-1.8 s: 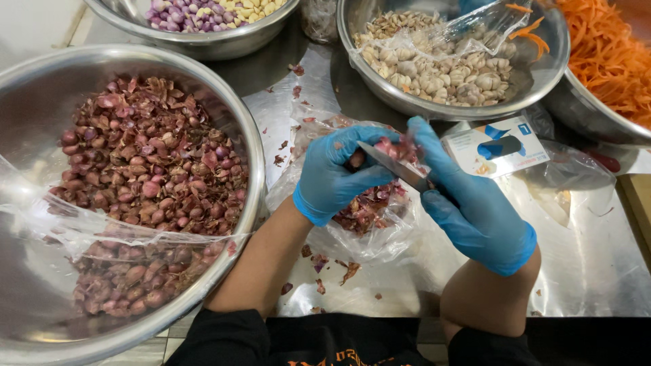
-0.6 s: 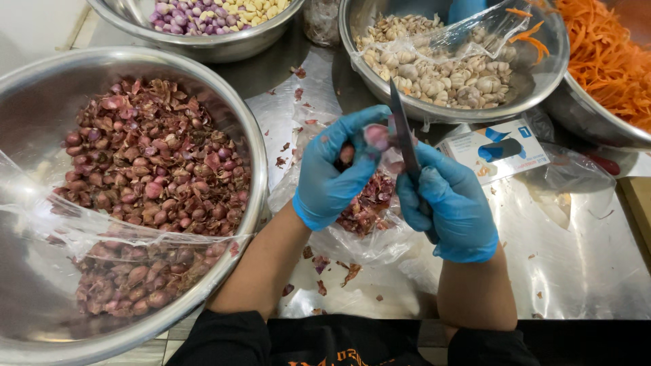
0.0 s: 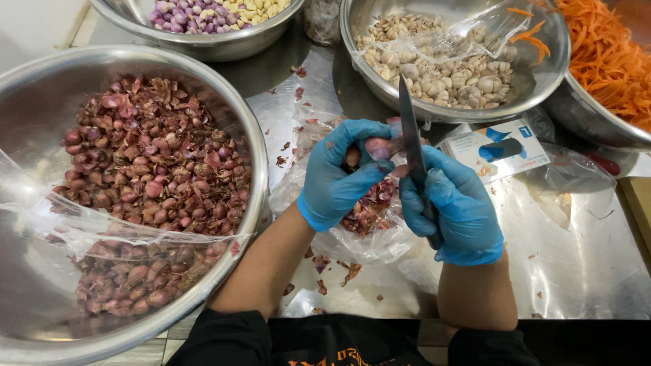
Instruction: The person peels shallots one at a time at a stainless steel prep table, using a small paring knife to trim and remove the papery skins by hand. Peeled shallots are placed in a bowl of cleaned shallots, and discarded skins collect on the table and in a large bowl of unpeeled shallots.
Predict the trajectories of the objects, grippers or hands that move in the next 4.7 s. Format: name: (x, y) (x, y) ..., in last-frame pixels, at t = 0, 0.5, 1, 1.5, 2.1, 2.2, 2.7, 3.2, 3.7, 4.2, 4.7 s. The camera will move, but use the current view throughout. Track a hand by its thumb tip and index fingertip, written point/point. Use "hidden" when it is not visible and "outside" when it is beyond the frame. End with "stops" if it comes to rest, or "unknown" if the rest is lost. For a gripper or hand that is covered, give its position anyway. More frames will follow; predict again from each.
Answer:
paring knife: (415, 158) (431, 157) (404, 143) (396, 150) (399, 144) (398, 146) (390, 140) (401, 135) (385, 146) (395, 143) (388, 142)
round purple shallot: (378, 148) (378, 147) (395, 149) (395, 136) (385, 138) (383, 138) (386, 132) (380, 129) stops
left hand: (389, 166)/(386, 134) (384, 167)/(374, 137) (391, 160)/(395, 135) (385, 152)/(389, 134) (382, 151)/(385, 126) (380, 149)/(385, 125) (382, 146)/(388, 122) (376, 136)/(383, 115) (380, 143)/(383, 130) (381, 138)/(386, 132) (382, 144)/(381, 128)
right hand: (439, 175)/(403, 154) (440, 181)/(444, 116) (414, 178)/(411, 123) (409, 176)/(409, 125) (416, 171)/(401, 125) (416, 175)/(400, 124) (406, 174)/(404, 126) (411, 159)/(400, 121) (400, 174)/(399, 121) (409, 167)/(393, 120) (402, 171)/(398, 120)

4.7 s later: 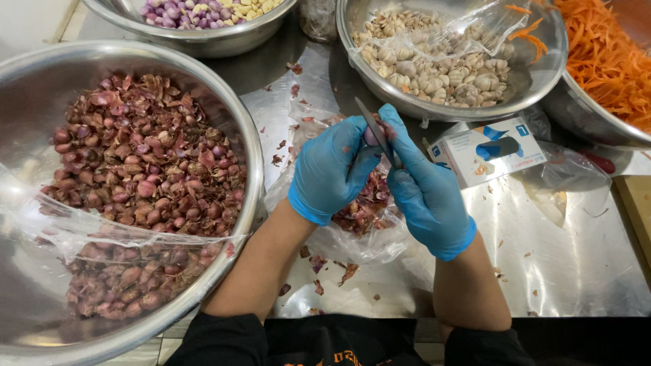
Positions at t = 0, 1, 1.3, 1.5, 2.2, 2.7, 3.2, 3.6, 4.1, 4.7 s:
paring knife: (384, 143) (383, 140) (396, 141) (389, 139) (415, 149) (426, 149) (408, 156) (389, 168) (382, 175) (442, 141)
round purple shallot: (373, 134) (369, 131) (374, 129) (369, 132) (367, 141) (362, 131) (374, 143) (376, 152) (379, 165) (382, 179)
left hand: (378, 146)/(378, 129) (376, 138)/(382, 129) (368, 135)/(387, 132) (372, 137)/(383, 138) (382, 156)/(380, 119) (363, 135)/(385, 123) (388, 153)/(381, 135) (401, 189)/(404, 171) (403, 199)/(398, 181) (394, 195)/(395, 181)
right hand: (399, 173)/(395, 122) (392, 170)/(389, 125) (406, 158)/(394, 121) (404, 166)/(388, 127) (437, 160)/(396, 126) (440, 166)/(411, 132) (427, 179)/(437, 112) (411, 191)/(407, 150) (407, 192)/(403, 171) (450, 159)/(421, 138)

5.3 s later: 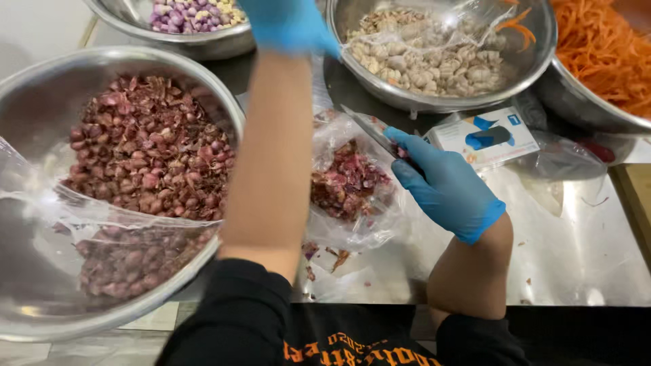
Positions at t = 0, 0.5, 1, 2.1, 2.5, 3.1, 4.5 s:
paring knife: (384, 142) (388, 172) (359, 151) (363, 141) (358, 149) (356, 142) (378, 137)
small reddish shallot: hidden hidden hidden (348, 138) hidden hidden (361, 149)
right hand: (397, 168)/(393, 132) (401, 197)/(393, 155) (371, 180)/(380, 149) (379, 163)/(381, 113) (373, 171)/(371, 129) (376, 167)/(364, 121) (380, 166)/(376, 144)

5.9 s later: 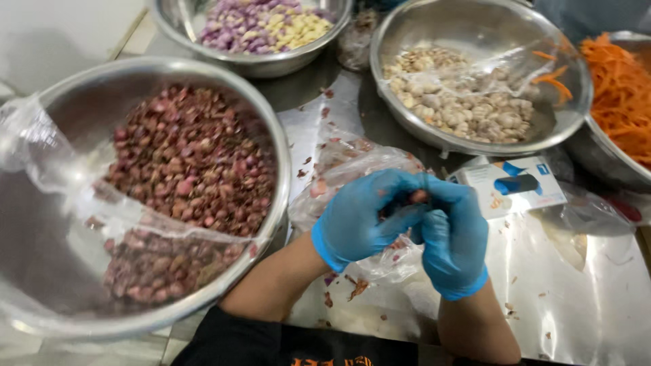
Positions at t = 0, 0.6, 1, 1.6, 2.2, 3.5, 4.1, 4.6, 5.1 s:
paring knife: (427, 190) (454, 194) (450, 192) (437, 193) (438, 181) (415, 190) (407, 189) (403, 195) (420, 201)
small reddish shallot: (418, 196) (423, 196) (419, 191) (413, 188) (416, 195) (397, 183) stops
left hand: (420, 213)/(424, 190) (421, 207)/(436, 188) (414, 205)/(427, 169) (409, 194)/(415, 170) (414, 212)/(417, 193) (402, 193)/(405, 177) (397, 196)/(403, 173) (399, 201)/(402, 177) (394, 193)/(408, 165)
right hand: (435, 210)/(427, 195) (471, 208)/(437, 196) (467, 202)/(433, 191) (454, 201)/(426, 193) (451, 212)/(446, 175) (419, 217)/(417, 171) (419, 218)/(418, 175) (417, 219)/(414, 175) (433, 218)/(410, 181)

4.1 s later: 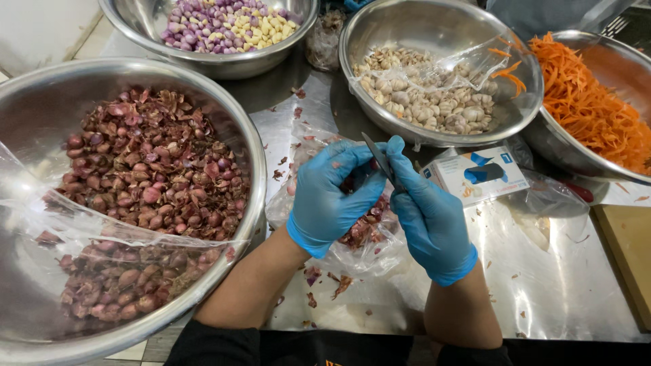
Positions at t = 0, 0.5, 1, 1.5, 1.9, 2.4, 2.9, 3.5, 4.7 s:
paring knife: (388, 170) (384, 176) (400, 180) (406, 175) (408, 172) (389, 179) (395, 168) (394, 171) (399, 161)
small reddish shallot: (374, 166) (376, 164) (377, 163) (389, 169) (389, 164) (386, 165) (376, 160) (379, 158) (379, 142)
left hand: (379, 176)/(383, 153) (381, 181)/(383, 157) (375, 173)/(387, 145) (388, 182)/(394, 153) (384, 180)/(390, 151) (379, 178)/(384, 151) (374, 169)/(381, 145) (378, 172)/(380, 142) (375, 154)/(379, 131)
right hand: (400, 197)/(397, 155) (398, 198)/(393, 155) (414, 194)/(389, 163) (414, 196)/(410, 150) (416, 201)/(425, 142) (398, 203)/(401, 152) (403, 191)/(394, 151) (398, 189)/(396, 147) (405, 167)/(386, 143)

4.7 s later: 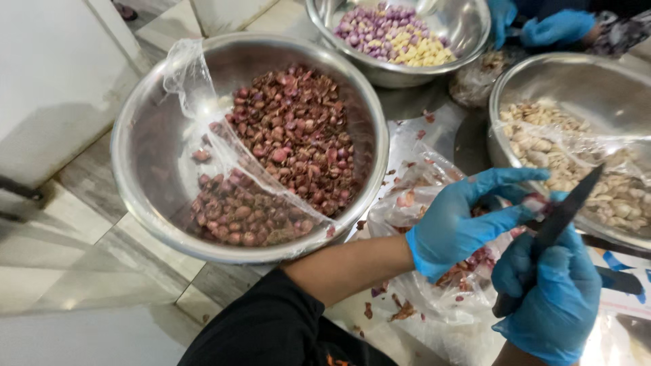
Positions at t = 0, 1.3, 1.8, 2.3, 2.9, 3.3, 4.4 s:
paring knife: (549, 234) (517, 218) (515, 225) (541, 224) (557, 254) (589, 272) (550, 264)
small reddish shallot: (535, 205) (514, 204) (509, 214) (484, 209) hidden hidden hidden
red-brown unpeeled shallot: hidden hidden hidden (471, 223) hidden hidden (526, 238)
left hand: (525, 215)/(538, 194) (510, 206)/(520, 197) (509, 219)/(523, 200) (483, 184)/(504, 200) (529, 137)/(541, 141) unknown
right hand: (556, 243)/(539, 209) (513, 250)/(525, 211) (515, 257)/(519, 218) (535, 257)/(547, 221) (552, 275)/(576, 233) (567, 300)/(597, 252) (513, 250)/(533, 232)

